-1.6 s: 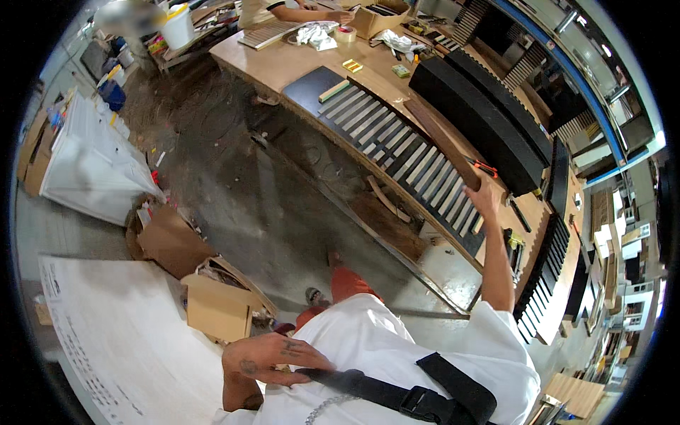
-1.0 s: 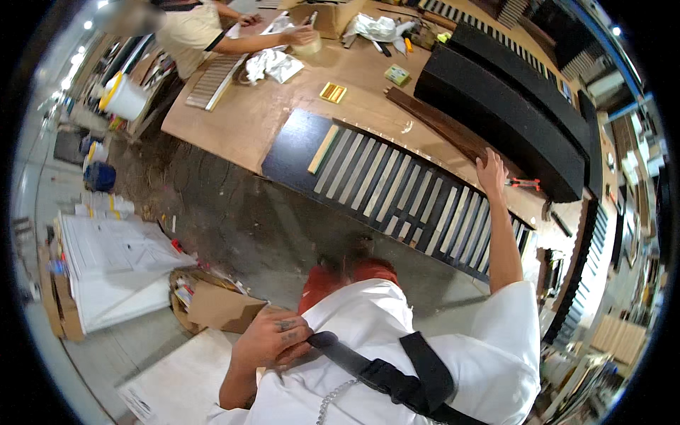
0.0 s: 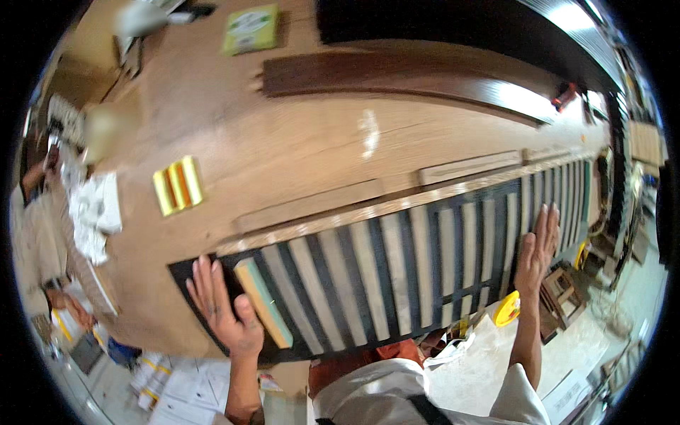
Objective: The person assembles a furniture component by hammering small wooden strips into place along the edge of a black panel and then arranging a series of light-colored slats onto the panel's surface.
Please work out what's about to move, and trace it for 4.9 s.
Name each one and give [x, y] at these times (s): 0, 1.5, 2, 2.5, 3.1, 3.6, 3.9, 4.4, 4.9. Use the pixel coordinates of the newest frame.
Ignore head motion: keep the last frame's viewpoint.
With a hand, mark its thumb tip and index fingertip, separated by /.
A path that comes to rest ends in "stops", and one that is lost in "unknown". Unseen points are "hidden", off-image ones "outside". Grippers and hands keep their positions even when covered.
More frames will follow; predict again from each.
bunch of light wooden slats: hidden hidden [176, 402] [176, 402] [176, 402] [174, 389] [176, 375] [172, 373] [161, 393]
bunch of light wooden slats: hidden hidden [161, 393] [161, 393] [161, 393] [163, 363] [168, 342] [170, 327] [173, 315]
bunch of light wooden slats: hidden hidden [148, 387] [148, 387] [148, 387] [150, 360] [156, 335] [155, 320] [156, 315]
bunch of light wooden slats: hidden hidden [138, 393] [138, 393] [138, 393] [138, 370] [143, 341] [140, 328] [139, 324]
right hand: [531, 236]/[544, 208] [456, 235]/[474, 209] [397, 273]/[410, 240] [270, 357]/[261, 344] [245, 342]/[239, 334] [221, 323]/[220, 301] [217, 322]/[232, 300] [212, 321]/[228, 301] [212, 346]/[197, 329]

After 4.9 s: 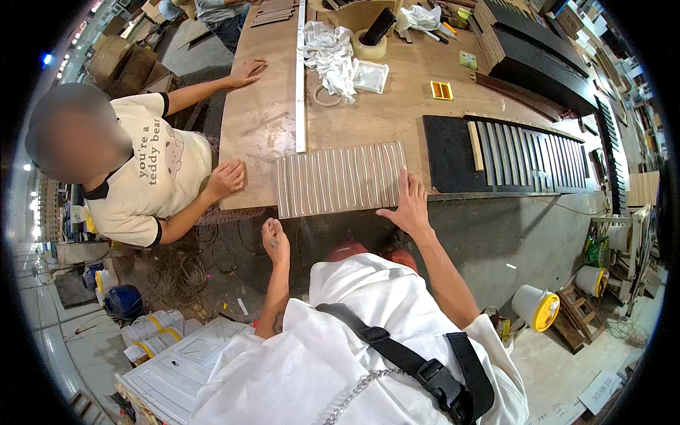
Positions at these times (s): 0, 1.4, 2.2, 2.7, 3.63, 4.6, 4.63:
bunch of light wooden slats: [387, 174] [395, 170] [397, 162] [395, 164] [388, 166] [388, 160] [386, 160]
left hand: [275, 220]/[271, 219] [279, 223]/[270, 215] [283, 225]/[273, 216] [282, 221]/[271, 213] [282, 222]/[270, 212] [269, 219]/[260, 209] [269, 219]/[259, 209]
right hand: [382, 212]/[406, 168] [408, 201]/[423, 164] [389, 179]/[413, 153] [390, 178]/[415, 152] [388, 199]/[410, 158] [384, 184]/[421, 154] [383, 183]/[422, 154]

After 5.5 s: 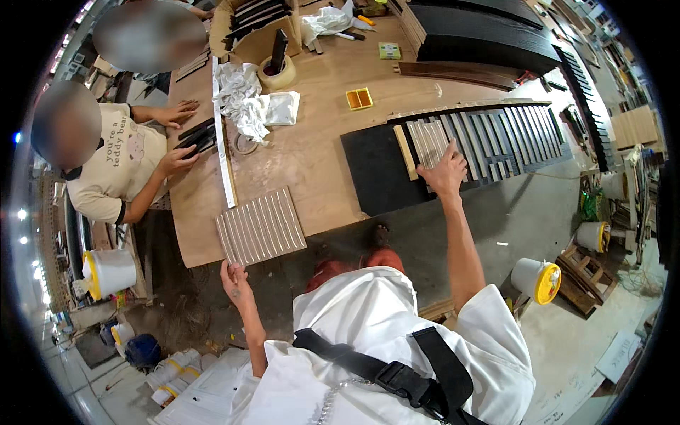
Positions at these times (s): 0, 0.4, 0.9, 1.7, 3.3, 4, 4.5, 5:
bunch of light wooden slats: [286, 220] [286, 220] [287, 218] [290, 201] [522, 134] stops
bunch of light wooden slats: [258, 228] [258, 228] [258, 228] [258, 228] [258, 228] [262, 226] [268, 216] [277, 219]
left hand: [234, 267]/[224, 261] [232, 281]/[224, 275] [227, 273]/[227, 267] [227, 281]/[221, 275] [244, 263]/[214, 255] [257, 260]/[223, 237] [258, 244]/[222, 234] [257, 250]/[218, 242]
right hand: [421, 168]/[456, 141] [430, 170]/[436, 164] [294, 250]/[301, 207] [289, 231]/[310, 189] [399, 185]/[396, 184] [273, 255]/[265, 215] [277, 244]/[280, 208] [286, 248]/[302, 204]

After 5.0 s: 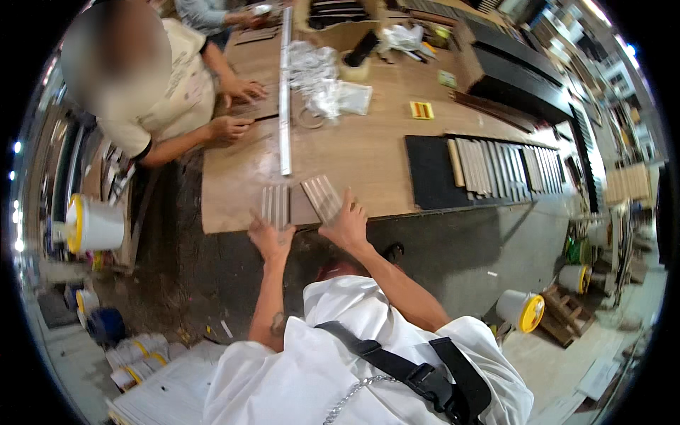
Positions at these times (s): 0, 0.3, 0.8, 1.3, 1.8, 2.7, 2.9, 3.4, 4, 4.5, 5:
bunch of light wooden slats: [323, 200] [444, 215] [560, 258] [564, 200] [534, 170] [528, 174] stops
bunch of light wooden slats: [275, 207] [362, 195] [487, 160] [478, 162] [494, 169] [489, 162] stops
left hand: [292, 228]/[252, 210] [370, 223]/[332, 194] [500, 178]/[476, 160] [490, 178]/[475, 166] [500, 179]/[495, 191] [520, 151]/[513, 152] [507, 132]/[501, 134] [487, 130]/[482, 123] [495, 125]/[489, 126] [491, 130]/[486, 126] [492, 132]/[484, 119]
right hand: [326, 230]/[353, 189] [439, 245]/[465, 218] [554, 273]/[567, 263] [561, 217]/[573, 203] [533, 189]/[549, 169] [544, 192]/[545, 186] [545, 194]/[547, 190] [553, 195]/[556, 192] [547, 195]/[550, 187] [546, 195]/[548, 192] [550, 198]/[551, 195]

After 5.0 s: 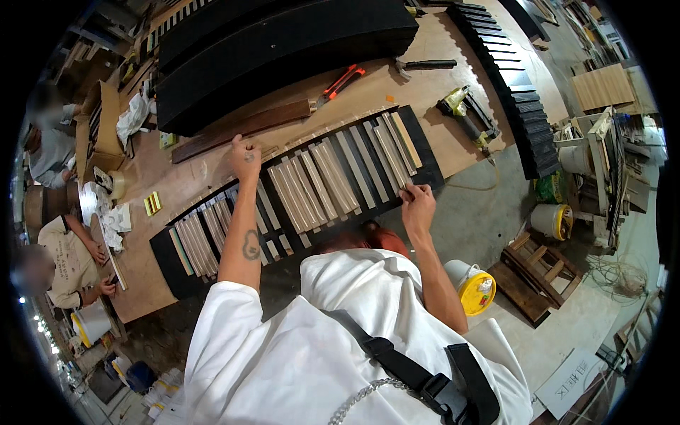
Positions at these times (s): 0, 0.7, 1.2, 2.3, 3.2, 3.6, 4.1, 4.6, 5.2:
light wooden slat: hidden [340, 168] [382, 164] [373, 153] stops
light wooden slat: hidden hidden hidden hidden [322, 180] [349, 180] [350, 179] [352, 176] [344, 166]
left hand: [257, 145]/[240, 135] [257, 143]/[243, 131] [263, 142]/[249, 130] [268, 142]/[259, 133] [262, 149]/[256, 137] [270, 156]/[265, 146] [349, 222]/[341, 213] [312, 217]/[310, 220] [251, 302]/[249, 303]
right hand: [404, 192]/[406, 185] [367, 203]/[368, 188] [395, 198]/[400, 191] [383, 202]/[386, 194] [338, 215]/[344, 199] [372, 213]/[374, 203] [366, 218]/[371, 206] [363, 214]/[369, 203] [339, 226]/[339, 206]

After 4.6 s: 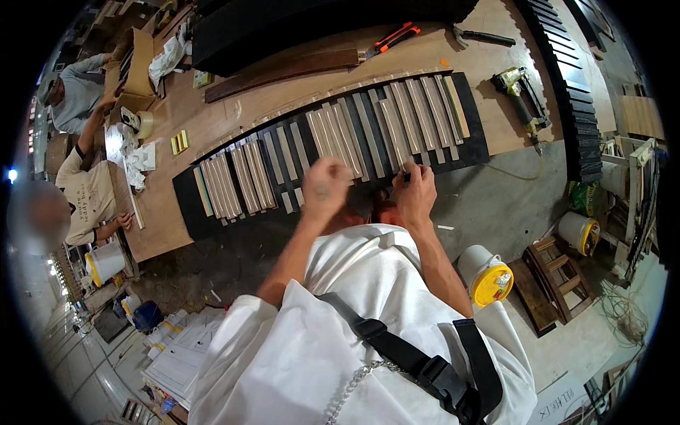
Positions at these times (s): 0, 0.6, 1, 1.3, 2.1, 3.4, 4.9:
light wooden slat: [395, 133] [388, 121] stops
light wooden slat: hidden hidden [343, 131] [384, 135] [375, 125] stops
light wooden slat: hidden hidden hidden hidden [353, 134] [373, 130] [363, 129]
left hand: [347, 169]/[344, 172] [269, 251]/[266, 253] [268, 253]/[266, 251] [268, 244]/[269, 247] [278, 232]/[277, 238] [271, 237]/[274, 240] [312, 98]/[309, 103]
right hand: [400, 176]/[408, 165] [373, 183]/[377, 163] [362, 168]/[368, 153] [395, 173]/[400, 169] [372, 174]/[378, 154] [383, 167]/[388, 162] [357, 180]/[361, 163]

